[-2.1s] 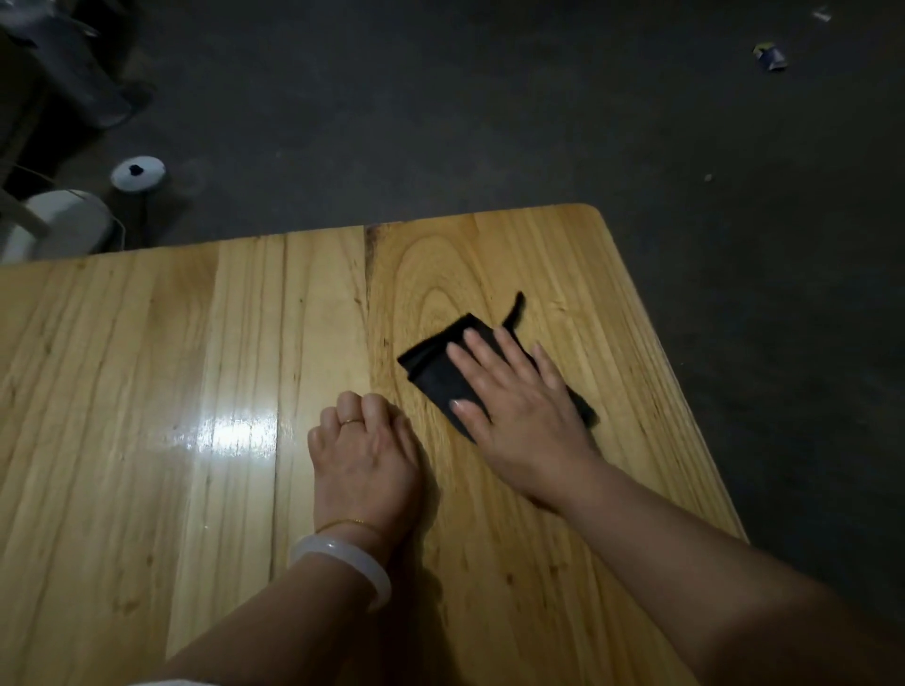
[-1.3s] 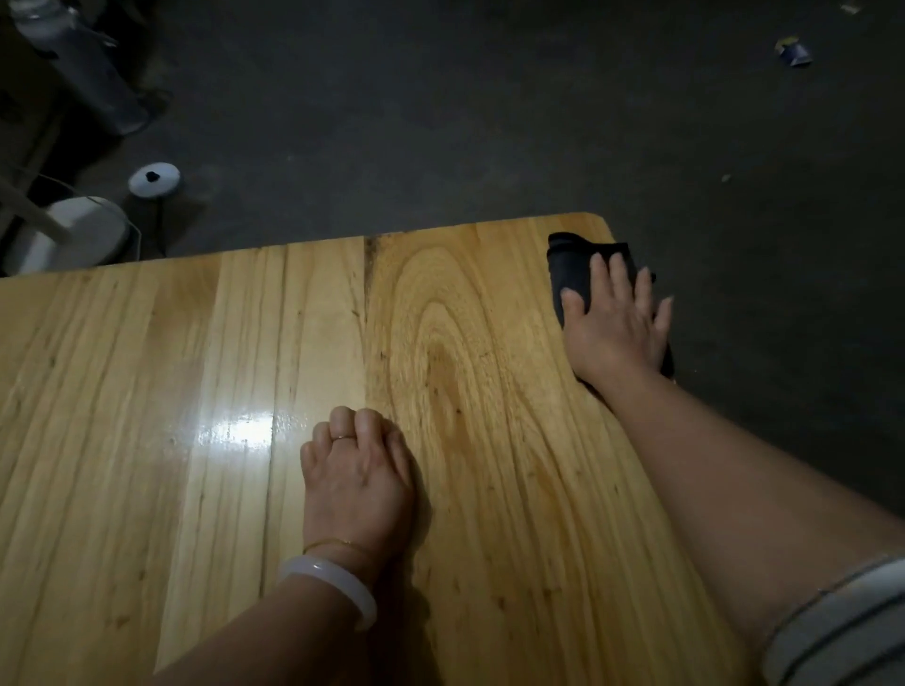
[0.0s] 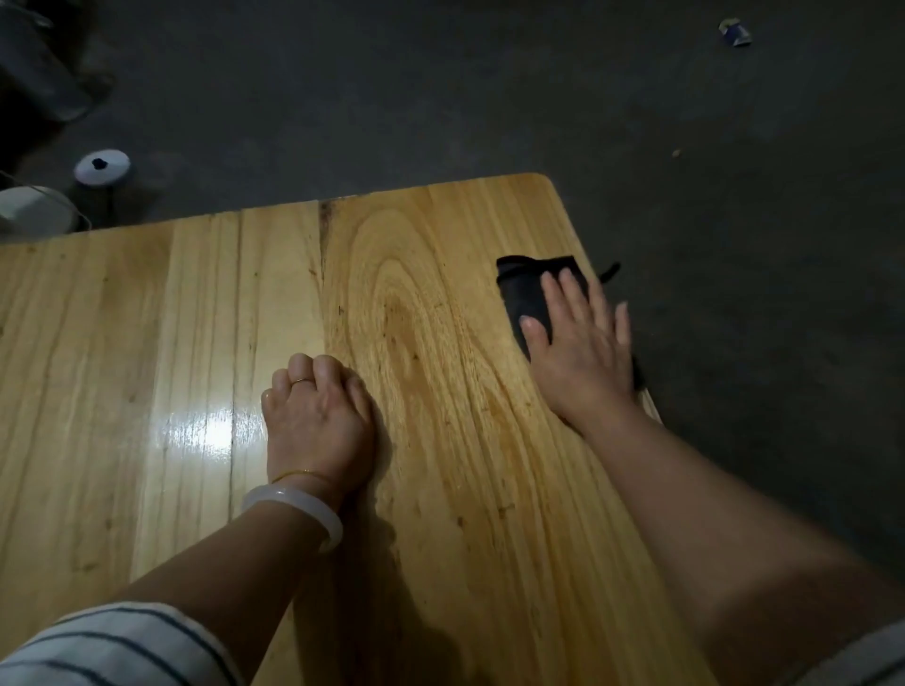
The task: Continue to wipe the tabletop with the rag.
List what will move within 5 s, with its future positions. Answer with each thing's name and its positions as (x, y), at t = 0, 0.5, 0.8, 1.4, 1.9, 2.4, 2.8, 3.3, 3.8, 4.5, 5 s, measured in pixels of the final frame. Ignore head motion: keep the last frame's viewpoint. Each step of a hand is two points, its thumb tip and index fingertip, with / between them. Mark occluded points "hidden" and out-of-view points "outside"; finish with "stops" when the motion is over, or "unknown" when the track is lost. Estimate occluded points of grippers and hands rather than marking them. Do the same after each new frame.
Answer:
dark gray rag with yellow lining: (561, 318) (457, 431) (468, 374) (584, 375) (466, 422) (533, 337) (535, 436) (499, 482) (497, 495) (464, 531) (368, 404)
left hand: (348, 378)/(339, 382) (350, 375)/(342, 379) (348, 375)/(340, 378) (348, 374)/(337, 379) (347, 374)/(339, 379) (348, 374)/(336, 379) (351, 383)/(339, 377) (430, 443)/(424, 421) (407, 423)/(438, 482) (425, 545)/(445, 513) (331, 465)/(289, 366)
right hand: (529, 314)/(551, 270) (425, 462)/(425, 389) (450, 393)/(436, 336) (544, 373)/(576, 325) (431, 445)/(432, 375) (502, 341)/(514, 290) (497, 430)/(528, 369) (533, 470)/(559, 424) (436, 568)/(422, 555) (415, 568)/(485, 440) (445, 446)/(401, 372)

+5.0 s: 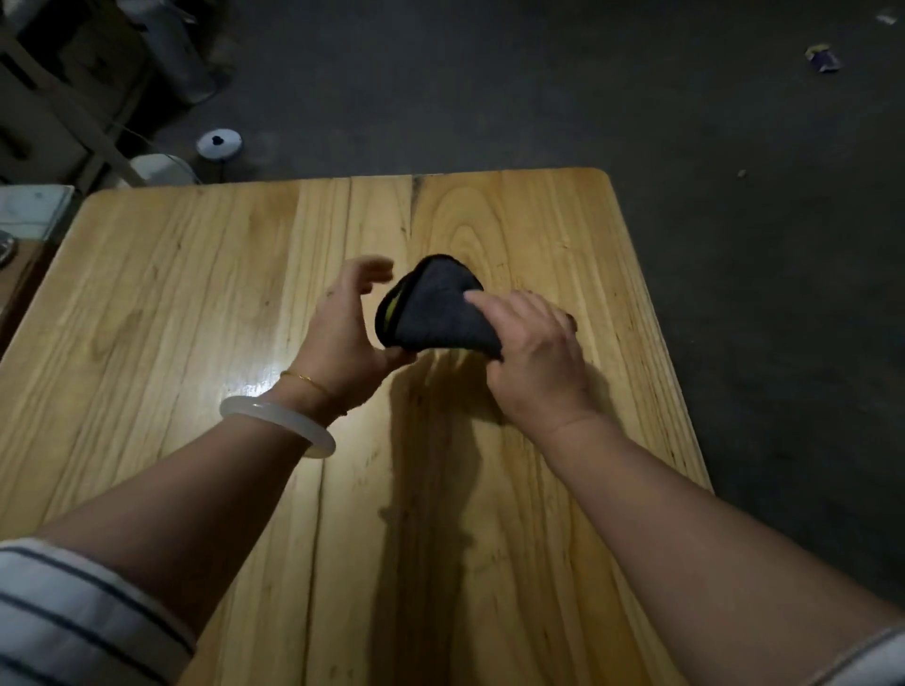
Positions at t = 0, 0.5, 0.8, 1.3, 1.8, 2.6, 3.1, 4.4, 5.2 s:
dark gray rag with yellow lining: (445, 311) (448, 363) (434, 347) (391, 488) (472, 361) (506, 408) (489, 446) (460, 563) (457, 568)
left hand: (414, 350)/(397, 273) (297, 375)/(304, 367) (270, 384)/(281, 381) (262, 385)/(276, 380) (265, 384)/(278, 381) (381, 523)/(370, 495) (383, 492)/(370, 493) outside outside
right hand: (496, 353)/(471, 293) (417, 377)/(412, 328) (393, 342)/(406, 301) (369, 521)/(340, 476) (439, 353)/(454, 315) (474, 400)/(490, 356) (453, 440)/(477, 389) (424, 565)/(452, 502) (421, 569)/(449, 502)

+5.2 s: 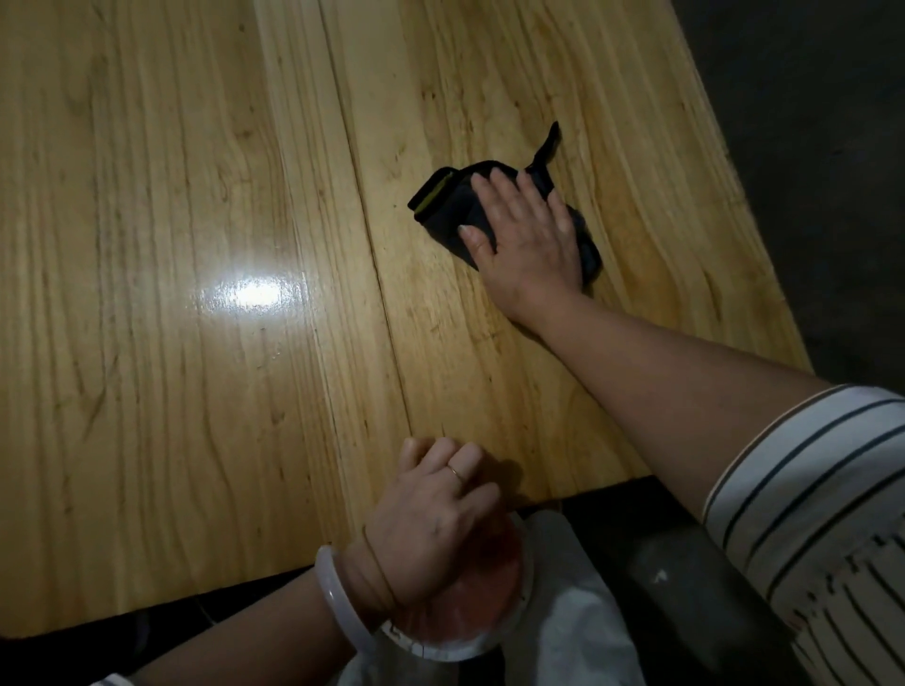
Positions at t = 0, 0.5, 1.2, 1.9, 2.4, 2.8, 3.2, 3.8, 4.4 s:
dark gray rag with yellow lining: (501, 225) (520, 160) (522, 222) (504, 75) (523, 220) (532, 81) (556, 93) (588, 115) (635, 65)
left hand: (492, 507)/(493, 494) (386, 258)/(392, 258) (398, 119)/(399, 115) (396, 120)/(397, 123) (397, 125)/(398, 127) stops
right hand: (470, 224)/(484, 173) (491, 161)/(493, 117) (503, 244)/(478, 205) (475, 82)/(468, 42) (506, 245)/(478, 204) (510, 87)/(493, 55) (531, 102)/(521, 66) (570, 135)/(547, 93) (604, 62)/(613, 28)

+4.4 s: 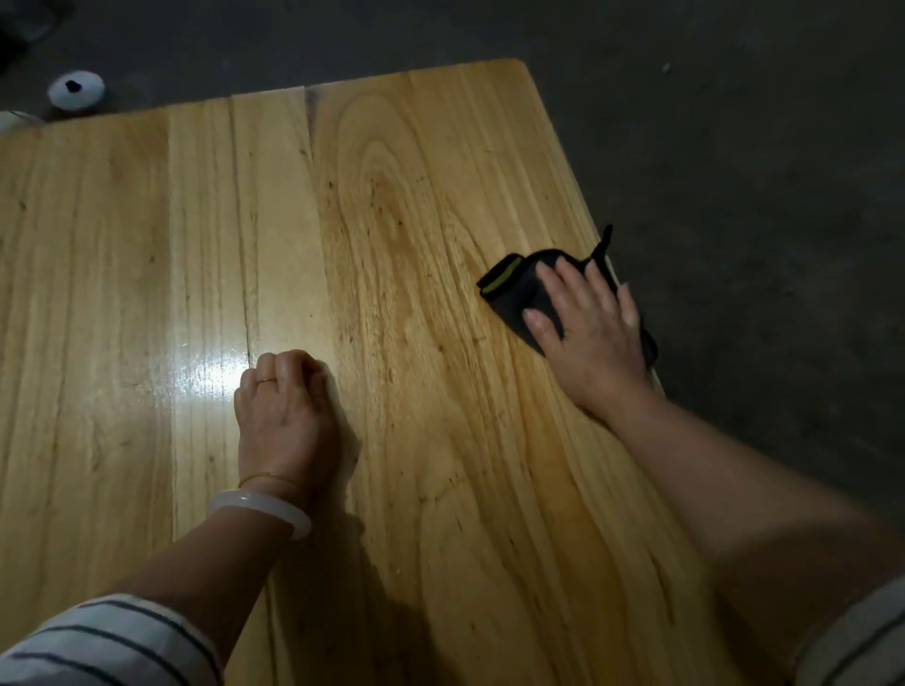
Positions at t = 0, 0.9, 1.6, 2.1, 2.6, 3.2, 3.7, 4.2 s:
dark gray rag with yellow lining: (566, 308) (562, 251) (617, 423) (544, 485) (480, 362) (391, 622) (362, 378) (390, 628)
left hand: (313, 375)/(315, 372) (314, 374)/(317, 371) (309, 370)/(313, 366) (314, 453)/(311, 447) (308, 463)/(302, 463) (263, 486)/(257, 486) (257, 488)/(245, 497) (278, 508)/(279, 505)
right hand: (532, 309)/(543, 266) (540, 251)/(547, 216) (607, 435)/(609, 379) (517, 511)/(501, 449) (440, 358)/(459, 311) (351, 668)/(341, 584) (321, 383)/(335, 329) (340, 668)/(349, 573)

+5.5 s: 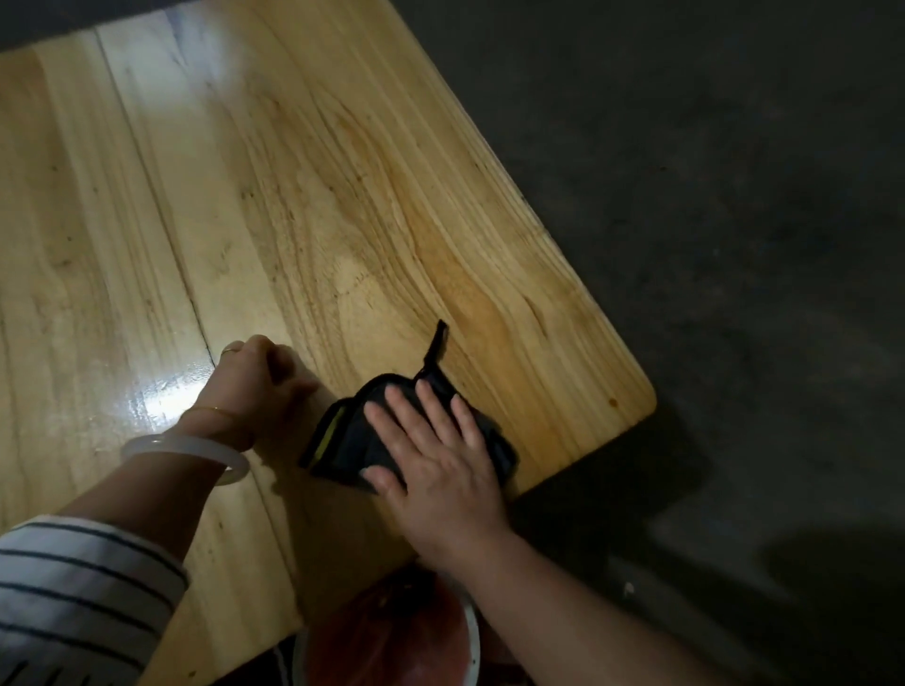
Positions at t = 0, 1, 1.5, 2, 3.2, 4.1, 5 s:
dark gray rag with yellow lining: (407, 437) (534, 395) (409, 406) (532, 252) (417, 509) (331, 557) (168, 502)
left hand: (310, 376)/(284, 363) (315, 375)/(285, 360) (314, 376)/(283, 364) (313, 379)/(284, 368) (247, 424)/(244, 405) (211, 489)/(195, 470) (23, 603)/(8, 606)
right hand: (369, 461)/(373, 402) (500, 387)/(539, 340) (373, 423)/(373, 366) (507, 246)/(521, 213) (402, 544)/(397, 476) (332, 607)/(291, 544) (121, 546)/(129, 464)

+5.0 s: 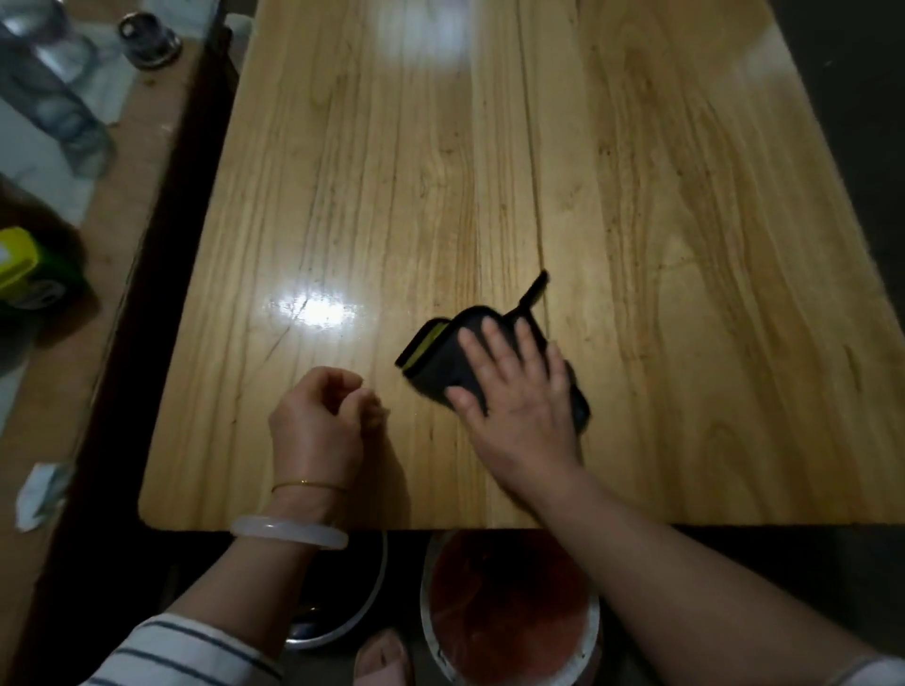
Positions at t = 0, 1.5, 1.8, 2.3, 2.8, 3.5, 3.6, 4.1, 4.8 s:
dark gray rag with yellow lining: (492, 368) (422, 337) (418, 245) (291, 309) (413, 355) (384, 428) (395, 412) (374, 215) (265, 294)
left hand: (364, 389)/(361, 385) (387, 328)/(370, 272) (268, 312)/(262, 289) (173, 313)/(184, 318) (256, 321)/(248, 337) (261, 329)/(253, 344) (262, 327)/(254, 342) (262, 331)/(256, 336) (254, 340)/(253, 339)
right hand: (455, 383)/(468, 325) (391, 365)/(386, 314) (396, 248)/(410, 208) (268, 331)/(263, 285) (402, 380)/(399, 331) (376, 463)/(359, 407) (387, 442)/(369, 392) (343, 217)/(368, 178) (244, 314)/(241, 273)

